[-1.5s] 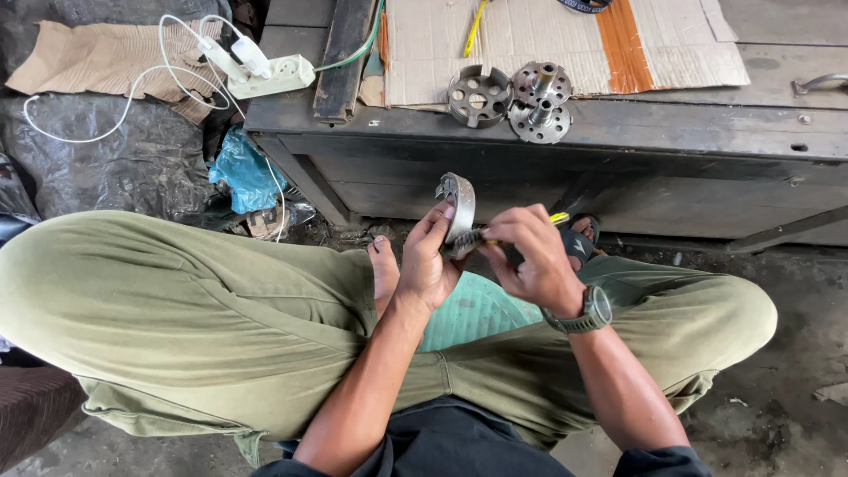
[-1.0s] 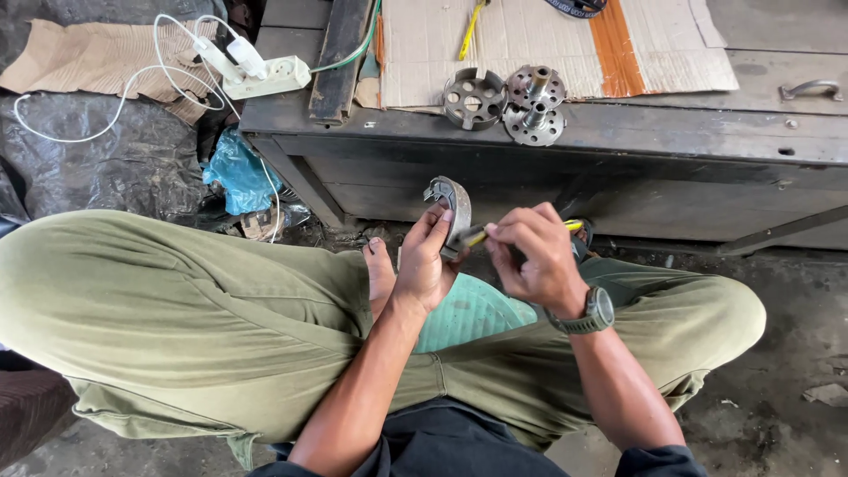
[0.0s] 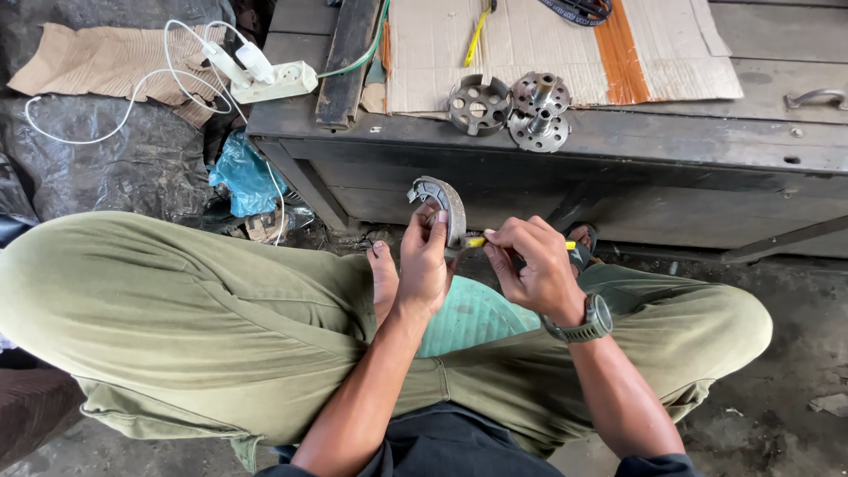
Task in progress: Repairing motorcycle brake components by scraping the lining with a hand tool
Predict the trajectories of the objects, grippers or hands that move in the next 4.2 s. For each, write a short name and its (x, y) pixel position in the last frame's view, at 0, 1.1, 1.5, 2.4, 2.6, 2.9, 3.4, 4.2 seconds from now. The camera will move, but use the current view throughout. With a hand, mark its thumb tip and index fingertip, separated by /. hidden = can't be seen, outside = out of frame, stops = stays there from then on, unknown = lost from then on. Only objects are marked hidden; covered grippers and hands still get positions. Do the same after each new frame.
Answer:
yellow-handled wire brush: (511, 242) (504, 243) (516, 239) (521, 240) (512, 248) (513, 248) (531, 228) (532, 231)
left hand: (441, 212)/(442, 202) (443, 215)/(439, 202) (448, 219)/(446, 201) (451, 220)/(450, 194) (455, 223)/(457, 196) (458, 225)/(458, 196) (450, 222)/(457, 200) (440, 216)/(449, 211)
right hand: (489, 246)/(493, 245) (477, 248)/(482, 247) (490, 240)/(497, 243) (494, 246)/(498, 244) (487, 256)/(486, 257) (485, 255)/(486, 259) (519, 227)/(520, 216) (501, 228)/(505, 233)

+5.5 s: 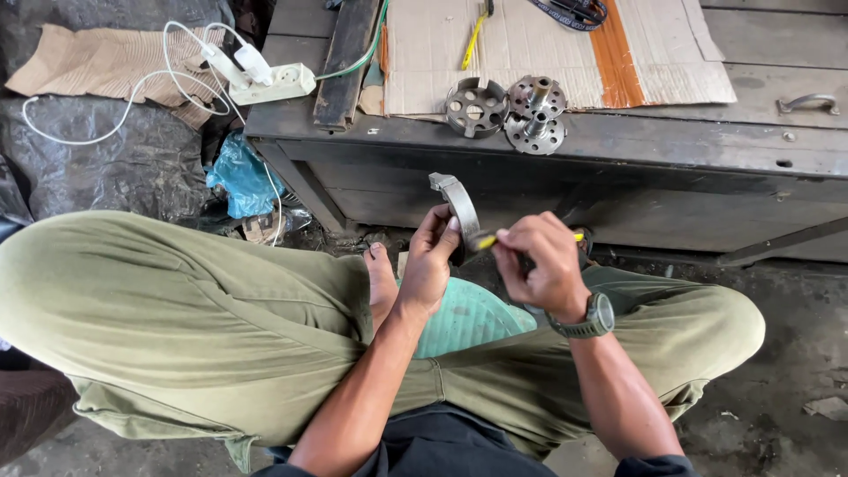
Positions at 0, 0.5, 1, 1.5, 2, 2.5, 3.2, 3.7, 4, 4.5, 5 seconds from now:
curved metal brake shoe: (462, 212) (460, 211) (460, 215) (470, 216) (577, 114) (647, 164) (639, 192) (557, 154) (544, 134) (529, 145) (535, 156)
yellow-handled wire brush: (525, 238) (509, 246) (524, 229) (541, 226) (593, 164) (676, 184) (675, 210) (575, 196) (573, 177) (593, 177) (589, 165)
left hand: (457, 219)/(464, 213) (451, 213)/(461, 213) (453, 218)/(463, 221) (463, 220)/(472, 221) (570, 127)/(562, 125) (487, 9)/outside outside (564, 127)/(551, 165) (562, 112)/(559, 147) (524, 128)/(532, 148) (524, 156)/(527, 162)
right hand: (496, 242)/(500, 239) (479, 250)/(484, 250) (502, 227)/(503, 227) (516, 221)/(517, 216) (552, 155)/(583, 136) (646, 177)/(656, 174) (635, 208)/(650, 186) (543, 182)/(564, 162) (552, 180)/(562, 152) (579, 180)/(594, 163) (573, 160)/(578, 146)

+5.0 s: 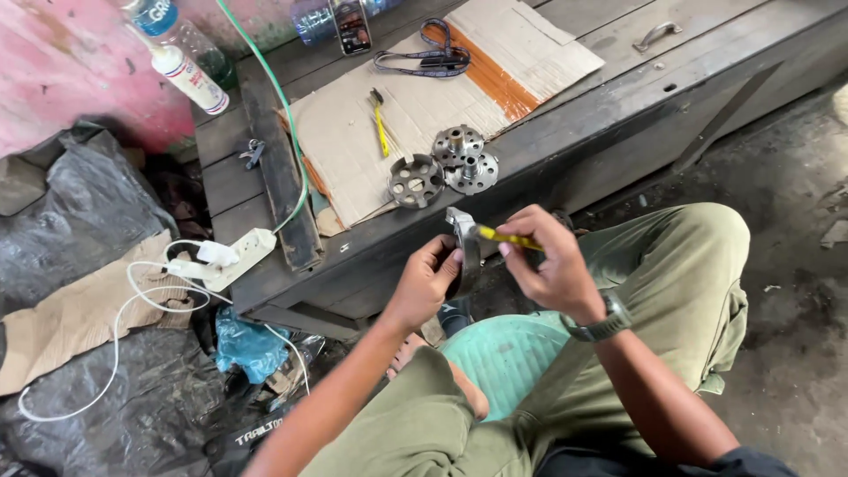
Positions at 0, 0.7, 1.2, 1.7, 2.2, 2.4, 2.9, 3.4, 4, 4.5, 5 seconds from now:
curved metal brake shoe: (469, 249) (449, 247) (448, 247) (450, 245) (451, 234) (450, 231) (455, 233) (461, 231) (461, 226) (461, 235) (467, 232)
yellow-handled wire brush: (519, 241) (499, 247) (492, 259) (507, 238) (509, 232) (528, 210) (535, 209) (541, 207) (543, 203) (531, 219) (531, 215)
left hand: (461, 255)/(466, 257) (447, 257)/(453, 256) (446, 257)/(453, 254) (447, 253)/(455, 254) (446, 242)/(452, 244) (454, 247)/(461, 246) (454, 232)/(452, 211) (462, 230)/(463, 204) (452, 223)/(466, 207) (456, 238)/(461, 219) (462, 228)/(466, 199)
right hand: (504, 242)/(500, 231) (484, 249)/(483, 252) (477, 268)/(476, 270) (488, 245)/(487, 248) (493, 245)/(498, 249) (510, 218)/(512, 222) (512, 227)/(512, 222) (517, 230)/(518, 228) (514, 226)/(523, 226) (508, 242)/(513, 242) (505, 237)/(509, 237)

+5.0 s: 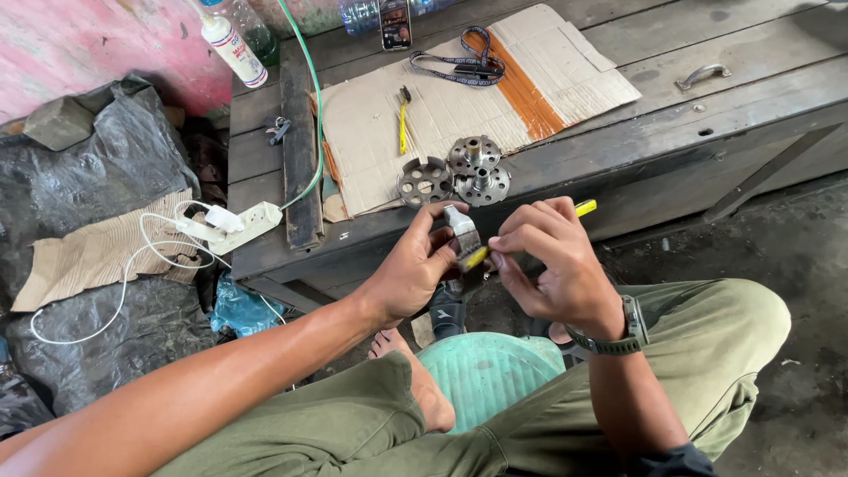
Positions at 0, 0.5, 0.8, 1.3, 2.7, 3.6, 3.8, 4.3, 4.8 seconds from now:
curved metal brake shoe: (465, 240) (456, 242) (453, 248) (454, 243) (455, 243) (465, 250) (450, 237) (454, 211) (437, 235)
yellow-handled wire brush: (525, 235) (524, 225) (516, 230) (516, 230) (511, 236) (547, 213) (511, 232) (502, 241) (514, 228)
left hand: (460, 234)/(471, 207) (455, 236)/(462, 208) (451, 244)/(452, 219) (454, 242)/(454, 218) (447, 242)/(452, 222) (459, 240)/(466, 205) (437, 232)/(438, 193) (450, 226)/(454, 211) (426, 218)/(440, 215)
right hand: (493, 251)/(498, 252) (494, 240)/(497, 240) (490, 249)/(490, 248) (493, 248)/(497, 246) (484, 251)/(492, 253) (537, 214)/(536, 205) (497, 239)/(495, 217) (460, 249)/(468, 236) (494, 241)/(485, 209)

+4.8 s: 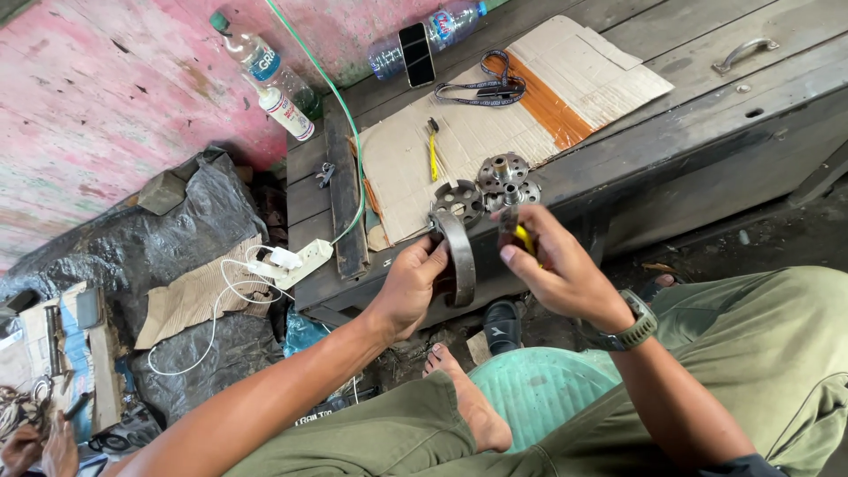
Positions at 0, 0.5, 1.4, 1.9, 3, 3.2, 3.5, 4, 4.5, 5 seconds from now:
yellow-handled wire brush: (526, 241) (518, 250) (503, 268) (516, 256) (505, 268) (505, 270) (514, 260) (526, 236) (520, 237) (505, 253)
left hand: (446, 241)/(460, 237) (445, 239)/(461, 246) (451, 245)/(465, 258) (446, 248)/(460, 254) (443, 244)/(456, 251) (447, 243)/(459, 249) (447, 249)/(460, 243) (459, 271)/(462, 255) (471, 288)/(476, 281) (465, 286)/(466, 292)
right hand: (507, 256)/(497, 227) (499, 261)/(490, 253) (482, 283)/(484, 284) (494, 271)/(495, 269) (484, 287)/(486, 283) (478, 288)/(484, 287) (483, 277)/(486, 279) (494, 259)/(498, 263) (490, 256)/(496, 260) (475, 273)/(477, 277)

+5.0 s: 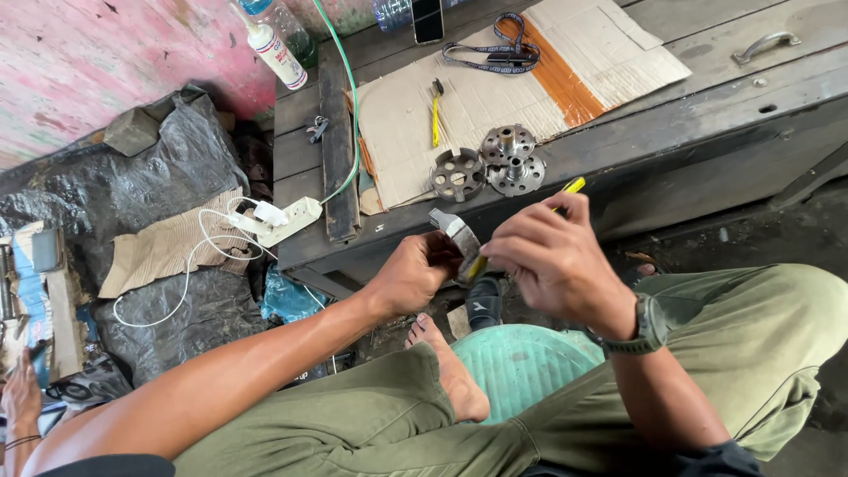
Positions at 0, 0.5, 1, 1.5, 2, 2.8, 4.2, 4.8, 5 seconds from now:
yellow-handled wire brush: (521, 231) (527, 228) (540, 216) (536, 219) (523, 233) (537, 220) (536, 218) (541, 211) (520, 234)
left hand: (469, 262)/(469, 268) (466, 265)/(462, 268) (465, 266)/(462, 274) (463, 263)/(467, 272) (460, 264)/(460, 271) (466, 265)/(462, 275) (462, 259)/(466, 256) (462, 253)/(465, 248) (464, 250)/(466, 245)
right hand: (487, 249)/(489, 253) (488, 247)/(490, 253) (505, 230)/(508, 235) (503, 233)/(502, 240) (486, 248)/(488, 255) (499, 237)/(502, 241) (500, 233)/(501, 238) (501, 233)/(505, 238) (482, 253)/(485, 258)

